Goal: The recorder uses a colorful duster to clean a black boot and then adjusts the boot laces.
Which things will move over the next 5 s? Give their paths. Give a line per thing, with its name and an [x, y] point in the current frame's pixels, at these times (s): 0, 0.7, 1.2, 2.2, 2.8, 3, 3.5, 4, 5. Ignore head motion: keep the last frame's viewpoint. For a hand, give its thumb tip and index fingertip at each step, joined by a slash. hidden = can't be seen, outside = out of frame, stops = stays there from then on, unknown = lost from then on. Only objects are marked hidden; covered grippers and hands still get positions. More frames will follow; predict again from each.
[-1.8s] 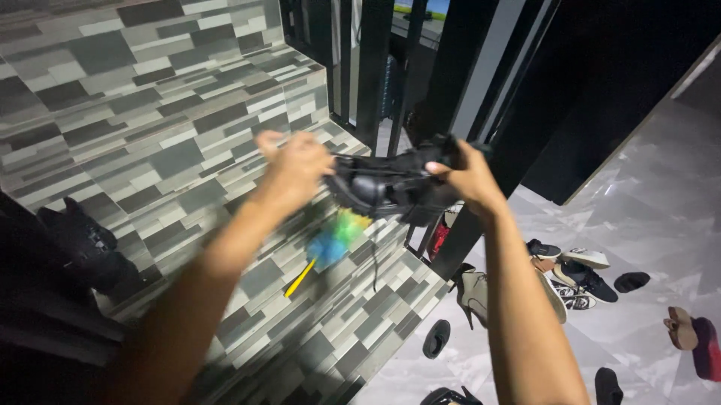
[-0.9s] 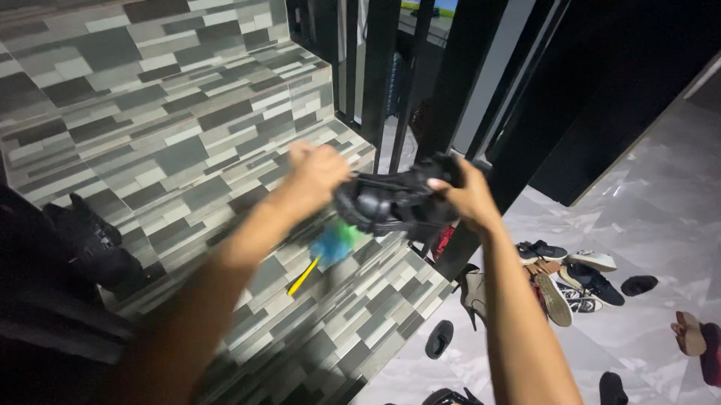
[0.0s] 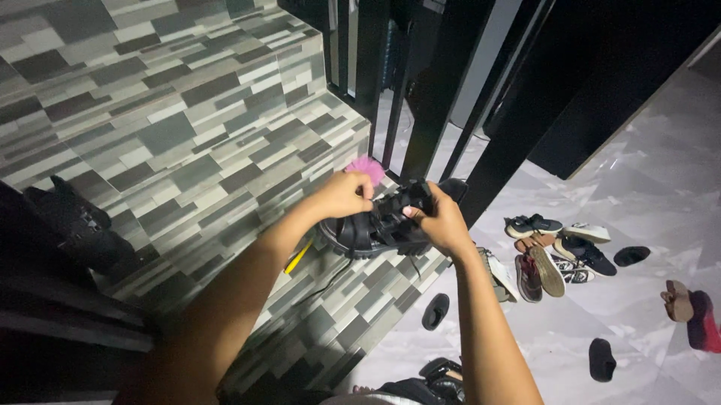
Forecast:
black lace-up boot: [383, 223] [387, 248] [398, 247] [393, 237] [381, 235] [379, 233] [367, 213] [382, 218] [386, 195]
rainbow feather duster: [358, 175] [358, 175] [358, 175] [358, 175] [358, 175] [358, 175] [336, 173] [352, 140] [342, 142]
left hand: [375, 209]/[370, 201] [386, 227]/[370, 227] [391, 201]/[386, 197] [376, 228]/[380, 207] [350, 209]/[350, 200] [316, 244]/[313, 238] [300, 249]/[292, 236] [306, 232]/[300, 244] [294, 205]/[289, 218]
right hand: [402, 209]/[407, 190] [399, 238]/[404, 224] [410, 235]/[418, 227] [411, 244]/[403, 240] [413, 236]/[393, 233] [418, 234]/[396, 229] [408, 202]/[378, 204] [419, 222]/[400, 218] [431, 178]/[396, 176]

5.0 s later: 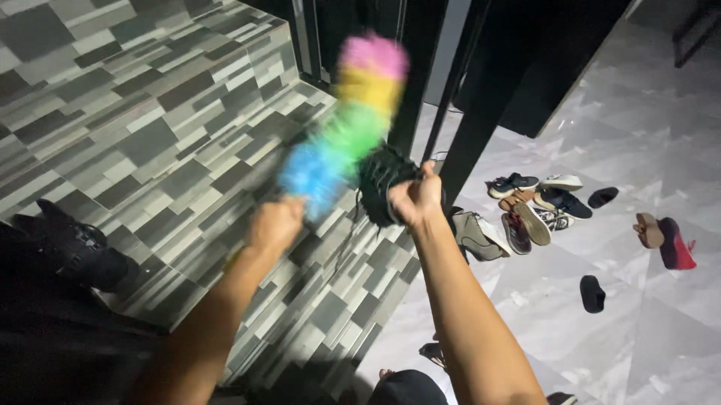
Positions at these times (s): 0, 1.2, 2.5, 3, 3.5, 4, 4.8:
black lace-up boot: [385, 182] [387, 133] [435, 157] [410, 125] [368, 93] [401, 147] [387, 104]
rainbow feather duster: [349, 135] [414, 185] [395, 128] [350, 114] [385, 136] [355, 95] [416, 141]
left hand: [296, 205]/[292, 218] [309, 198]/[296, 201] [308, 158]/[292, 176] [300, 178]/[294, 197] [310, 180]/[297, 187] [311, 167]/[302, 188] [336, 211]/[329, 213]
right hand: [427, 160]/[392, 162] [438, 141]/[416, 144] [408, 176]/[404, 168] [404, 163]/[397, 134] [420, 138]/[405, 128] [439, 135]/[414, 131] [440, 156]/[430, 151]

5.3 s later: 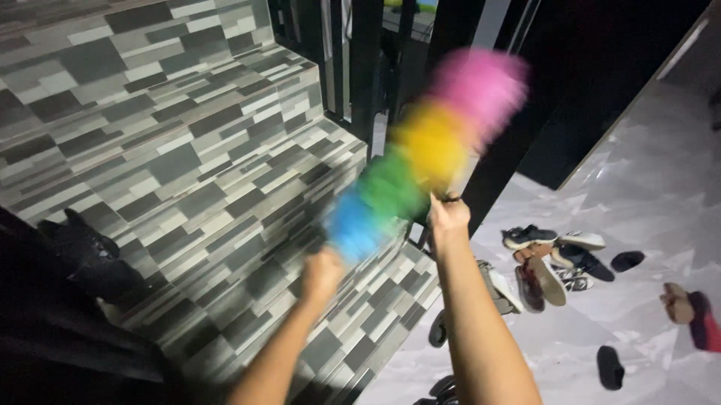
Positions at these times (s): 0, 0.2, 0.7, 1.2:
black lace-up boot: [421, 207] [414, 158] [409, 143] [397, 175]
rainbow feather duster: [400, 178] [325, 145] [346, 125] [352, 120]
left hand: [339, 254]/[337, 259] [317, 236]/[318, 250] [322, 235]/[316, 235] [293, 214]/[287, 221]
right hand: [452, 195]/[455, 193] [453, 181]/[439, 169] [449, 169]/[446, 160] [434, 173]/[413, 172]

